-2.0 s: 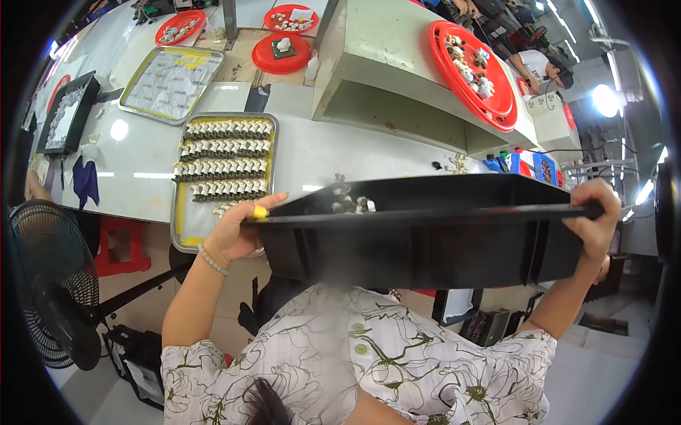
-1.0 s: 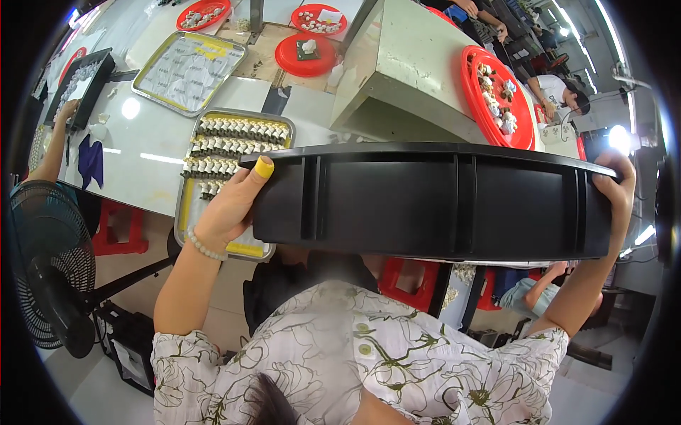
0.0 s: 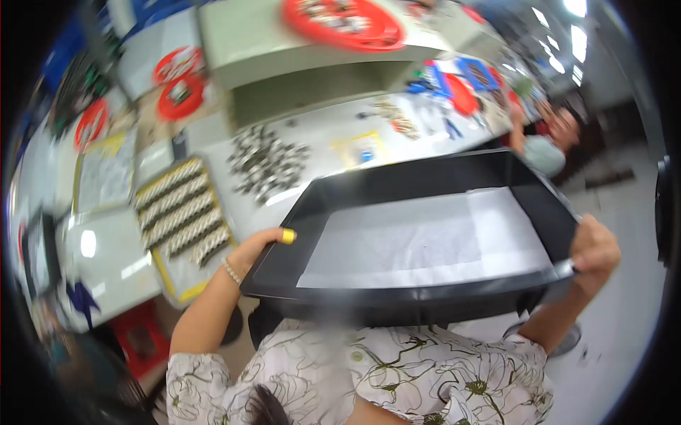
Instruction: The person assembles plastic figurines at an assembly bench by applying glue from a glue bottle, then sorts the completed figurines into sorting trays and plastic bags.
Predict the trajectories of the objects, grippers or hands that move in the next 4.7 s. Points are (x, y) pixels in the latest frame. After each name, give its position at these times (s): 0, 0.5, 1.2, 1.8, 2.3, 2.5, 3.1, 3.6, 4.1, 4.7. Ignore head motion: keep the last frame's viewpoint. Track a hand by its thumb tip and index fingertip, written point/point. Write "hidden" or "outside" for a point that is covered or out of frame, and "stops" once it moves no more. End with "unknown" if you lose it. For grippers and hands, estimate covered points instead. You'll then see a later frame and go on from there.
black plastic tray with white liner: (415, 239) (429, 257) (422, 264) (395, 270) (400, 265) (402, 266) (409, 270) (413, 277) (386, 332) (380, 353)
left hand: (283, 233)/(293, 242) (361, 250)/(367, 246) (377, 248)/(380, 249) (347, 250)/(349, 255) (357, 248)/(358, 255) (359, 247)/(360, 255) (368, 252)/(369, 257) (367, 258)/(368, 256) (353, 302)/(358, 296) (355, 344)/(343, 336)
right hand: (570, 271)/(578, 262) (513, 264)/(542, 226) (504, 175)/(527, 171) (509, 174)/(523, 171) (511, 173)/(524, 169) (504, 173)/(515, 171) (500, 185)/(508, 189) (468, 267)/(478, 272) (375, 354)/(361, 347) (367, 381)/(362, 370)

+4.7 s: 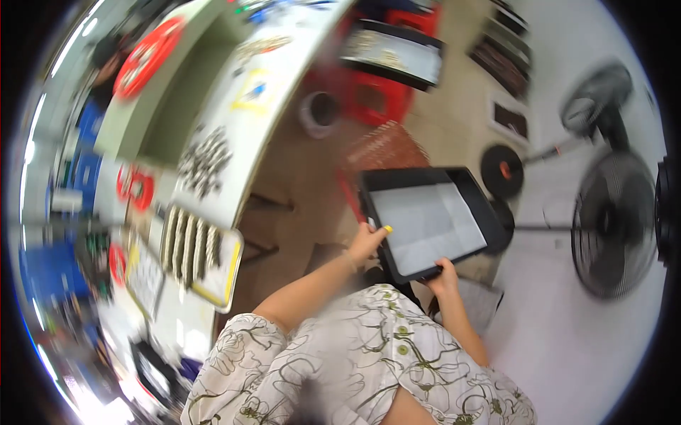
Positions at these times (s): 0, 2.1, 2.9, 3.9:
black plastic tray with white liner: (428, 223) (371, 418) outside (432, 415)
left hand: (390, 232)/(377, 232) (389, 423)/(387, 420) outside (452, 399)/(452, 395)
right hand: (438, 262)/(430, 255) (361, 382)/(365, 378) outside/(374, 421) outside/(333, 419)

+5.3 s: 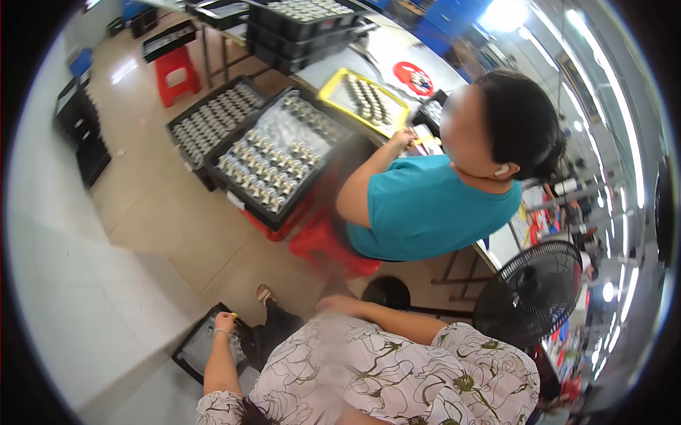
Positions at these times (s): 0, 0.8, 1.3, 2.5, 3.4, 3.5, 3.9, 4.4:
left hand: (232, 315)/(232, 315) (236, 253)/(233, 252) (221, 247)/(218, 246) (259, 261)/(260, 259) (338, 321)/(337, 316) (343, 325)/(342, 320) (393, 355)/(393, 351) (409, 377)/(412, 372)
right hand: (322, 313)/(318, 306) (333, 297)/(334, 293) (299, 321)/(302, 318) (264, 337)/(268, 337) (337, 388)/(338, 388) (340, 390)/(341, 390) (343, 405)/(342, 405) (393, 413)/(389, 412)

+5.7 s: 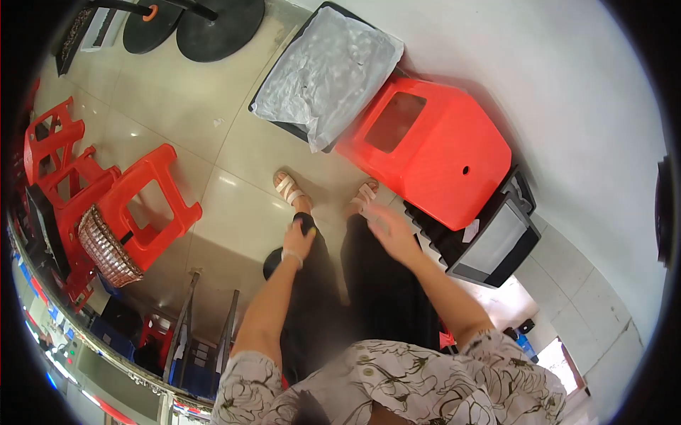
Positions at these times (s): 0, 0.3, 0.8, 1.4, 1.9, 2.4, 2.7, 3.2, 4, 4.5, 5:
translucent white sheet: (325, 76) (325, 76) (353, 89) (471, 207) (497, 241) (507, 245) stops
translucent white sheet: hidden hidden hidden (317, 92) (317, 92) (317, 92) (317, 92) (315, 107) (297, 99) (310, 100) (312, 96)
left hand: (316, 229)/(302, 219) (307, 144)/(291, 146) (348, 172)/(345, 169) (440, 303)/(447, 295) (361, 238)/(361, 233) (282, 155)/(285, 155) (263, 122)/(257, 122) (254, 115)/(250, 120) (281, 98)/(280, 100) (303, 100)/(302, 106) (307, 105)/(301, 113)
right hand: (375, 225)/(374, 210) (385, 283)/(382, 274) (391, 227)/(396, 207) (504, 265)/(502, 260) (517, 253)/(513, 263) (411, 129)/(412, 111) (326, 126)/(323, 121) (302, 124)/(299, 126) (319, 105)/(318, 107) (310, 110)/(310, 111) (327, 97)/(318, 101)

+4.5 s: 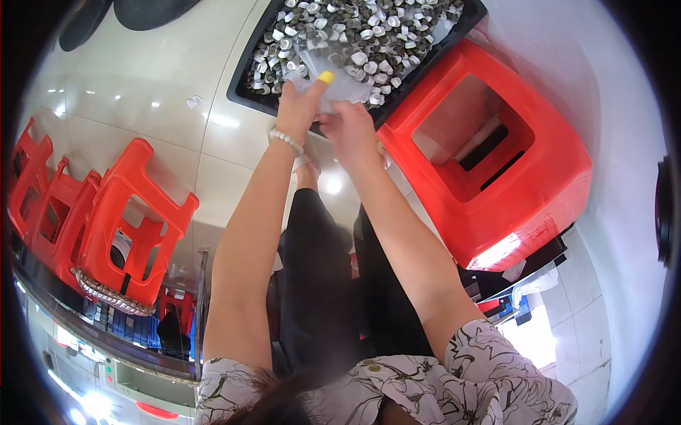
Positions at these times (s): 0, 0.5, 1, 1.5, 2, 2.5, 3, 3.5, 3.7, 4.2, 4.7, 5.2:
translucent white sheet: (332, 85) (334, 76) (341, 88) (337, 111) (387, 243) (529, 264) (523, 263) stops
left hand: (318, 79)/(316, 86) (327, 89)/(316, 102) (331, 118)/(325, 131) (323, 190)/(318, 201) (375, 318)/(363, 315) (465, 360)/(488, 336) (412, 274)/(405, 255) (395, 176)/(393, 162) (388, 179)/(386, 164) (391, 170)/(390, 158) stops
right hand: (333, 100)/(333, 99) (359, 72)/(342, 74) (358, 92)/(351, 91) (354, 142)/(339, 133) (380, 299)/(374, 259) (516, 285)/(520, 285) (564, 286)/(574, 274) outside outside outside (386, 1)/outside (444, 20)/(442, 22)

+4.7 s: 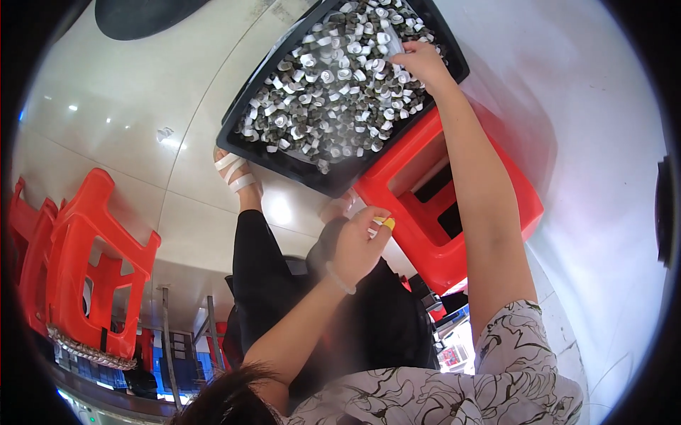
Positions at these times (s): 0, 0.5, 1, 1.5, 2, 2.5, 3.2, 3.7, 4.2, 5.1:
black tray full of figurine parts: (338, 87) (338, 87) (338, 87) (338, 87) (350, 89) (353, 92) (381, 90) (381, 55) (202, 124) (147, 307)
small translucent white sheet: (395, 45) (432, 65) (538, 278) (481, 276) hidden hidden hidden hidden hidden hidden
left hand: (389, 226)/(388, 217) (385, 221)/(386, 211) (366, 212)/(367, 202) (294, 180)/(275, 174) (291, 167)/(286, 171) (286, 163)/(281, 159) (254, 206)/(251, 198) (313, 152)/(308, 148) (225, 262)/(221, 261) (247, 355)/(243, 354)
right hand: (390, 58)/(393, 54) (458, 109)/(451, 105) (533, 300)/(530, 301) (481, 299)/(480, 298) (507, 146)/(509, 121) (456, 68)/(462, 60) (427, 96)/(426, 88) (487, 45)/(481, 36) outside unknown

